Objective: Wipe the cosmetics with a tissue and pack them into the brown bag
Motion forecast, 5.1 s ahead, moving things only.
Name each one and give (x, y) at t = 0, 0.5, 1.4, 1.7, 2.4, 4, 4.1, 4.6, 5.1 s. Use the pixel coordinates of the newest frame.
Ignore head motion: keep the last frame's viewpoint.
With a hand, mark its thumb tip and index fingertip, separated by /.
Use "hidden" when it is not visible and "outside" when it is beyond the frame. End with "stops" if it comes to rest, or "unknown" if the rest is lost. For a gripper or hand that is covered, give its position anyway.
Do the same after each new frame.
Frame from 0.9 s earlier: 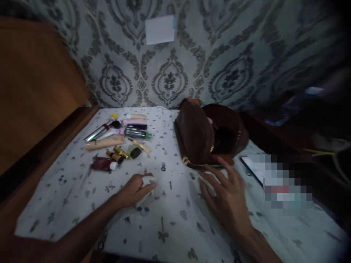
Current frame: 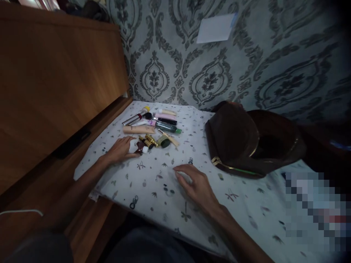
white tissue: (132, 146) (146, 163) (141, 166) (143, 169) (147, 171) (147, 167) (148, 167) (154, 162) (153, 153)
dark red bottle with white cap: (140, 147) (156, 165) (151, 170) (153, 169) (155, 168) (160, 164) (160, 164) (166, 162) (166, 158)
left hand: (139, 153)/(137, 140) (153, 175)/(151, 161) (144, 152)/(145, 163) (148, 155)/(146, 165) (154, 159)/(150, 167) (153, 150)/(152, 162) (154, 149)/(152, 161) (163, 147)/(159, 153) (150, 133)/(155, 140)
right hand: (177, 172)/(172, 170) (154, 167)/(154, 162) (153, 174)/(155, 168) (154, 172)/(157, 170) (154, 174)/(158, 166) (161, 164)/(164, 162) (163, 163)/(165, 162) (167, 161)/(171, 163) (171, 158)/(174, 162)

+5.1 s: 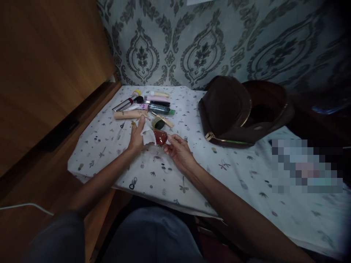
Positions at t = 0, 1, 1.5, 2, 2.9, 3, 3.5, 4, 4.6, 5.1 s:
white tissue: (148, 135) (150, 128) (164, 139) (155, 128) (169, 137) (176, 140) (260, 136) hidden hidden hidden
dark red bottle with white cap: (161, 138) (162, 136) (166, 134) (170, 133) (184, 139) (192, 141) (310, 89) (278, 110) (268, 115) (263, 116)
left hand: (143, 114)/(149, 122) (150, 116)/(151, 120) (171, 137)/(165, 125) (156, 120)/(155, 123) (181, 142)/(182, 132) (189, 142)/(191, 136) (238, 132)/(269, 119) (223, 141)/(257, 133) stops
right hand: (167, 136)/(170, 141) (165, 137)/(169, 138) (170, 132)/(177, 139) (171, 130)/(170, 135) (190, 145)/(187, 138) (198, 147)/(194, 138) (326, 80)/(315, 73) (279, 108)/(278, 106) (277, 112)/(271, 115) (268, 123)/(263, 123)

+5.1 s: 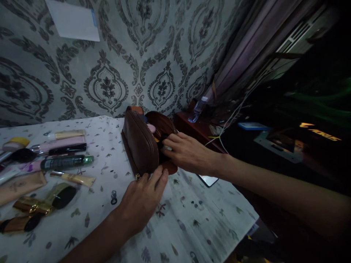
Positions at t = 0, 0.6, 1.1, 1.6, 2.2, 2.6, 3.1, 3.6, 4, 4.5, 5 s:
white tissue: hidden hidden hidden (163, 192) (161, 190) (159, 188) (161, 195) (112, 227) (101, 233) (53, 236) (33, 227)
left hand: (146, 190)/(167, 170) (145, 189)/(166, 172) (144, 189)/(165, 172) (142, 189)/(165, 171) (141, 190)/(165, 169) (139, 194)/(164, 170) (144, 199)/(171, 172) (91, 239)/(119, 207) (94, 242)/(104, 216) (48, 237)/(63, 217) (34, 225)/(42, 211)
right hand: (169, 155)/(167, 155) (169, 160)/(170, 161) (168, 161)/(170, 162) (169, 160)/(168, 161) (177, 162)/(168, 160) (174, 162)/(171, 162) (173, 161)/(169, 162) (170, 231)/(163, 228) (111, 231)/(102, 230) (66, 210)/(60, 186) (59, 205)/(63, 184)

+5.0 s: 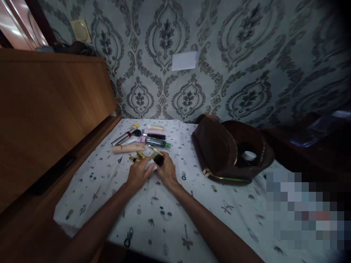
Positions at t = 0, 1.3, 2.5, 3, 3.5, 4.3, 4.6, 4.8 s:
white tissue: (150, 165) hidden (179, 177) (175, 182) (170, 180) (164, 177) (164, 178) (159, 173)
small jar with yellow lid: (135, 126) hidden hidden hidden (173, 179) (171, 172) (171, 172) (168, 175)
left hand: (152, 164)/(153, 161) (144, 124)/(141, 124) (185, 178)/(181, 172) (176, 170)/(173, 176) (174, 170)/(172, 171) (167, 165)/(171, 166) (162, 165)/(167, 162) (157, 161)/(159, 160)
right hand: (156, 163)/(159, 153) (157, 163)/(156, 154) (167, 185)/(172, 168) (170, 183)/(169, 171) (169, 183)/(167, 174) (166, 184)/(172, 171) (168, 184)/(171, 172) (164, 189)/(164, 174)

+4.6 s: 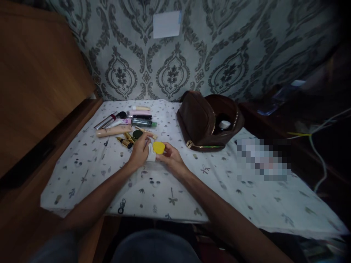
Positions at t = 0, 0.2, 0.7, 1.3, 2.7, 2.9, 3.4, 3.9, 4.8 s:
white tissue: (151, 153) (146, 149) (157, 149) (150, 154) (155, 151) (159, 145) (150, 156) (173, 153) (213, 147)
small jar with yellow lid: (159, 148) (155, 151) (164, 146) (159, 148) (163, 145) (165, 145) (159, 151) (164, 153) (226, 122)
left hand: (149, 141)/(153, 137) (144, 138)/(146, 136) (159, 144)/(158, 138) (158, 142)/(163, 140) (154, 136)/(161, 133) (162, 144)/(164, 136) (157, 138)/(159, 147) unknown
right hand: (154, 156)/(157, 146) (151, 160)/(151, 148) (156, 154)/(163, 143) (159, 154)/(156, 145) (161, 151)/(160, 139) (161, 151)/(163, 138) (157, 159)/(161, 145) (163, 155)/(161, 148) (224, 127)/(220, 116)

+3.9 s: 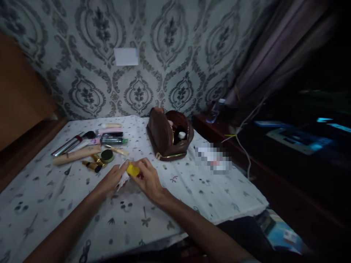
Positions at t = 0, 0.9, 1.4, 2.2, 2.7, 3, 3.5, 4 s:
white tissue: (142, 168) (176, 156) (174, 157) stops
small jar with yellow lid: (132, 170) (180, 134) (179, 138) (178, 143) hidden hidden hidden hidden
right hand: (131, 173)/(129, 165) (180, 138)/(176, 129) (175, 141)/(176, 141) (185, 136)/(187, 138) (180, 144)/(177, 145) (180, 141)/(179, 144) (177, 140)/(179, 143) (181, 141)/(177, 141)

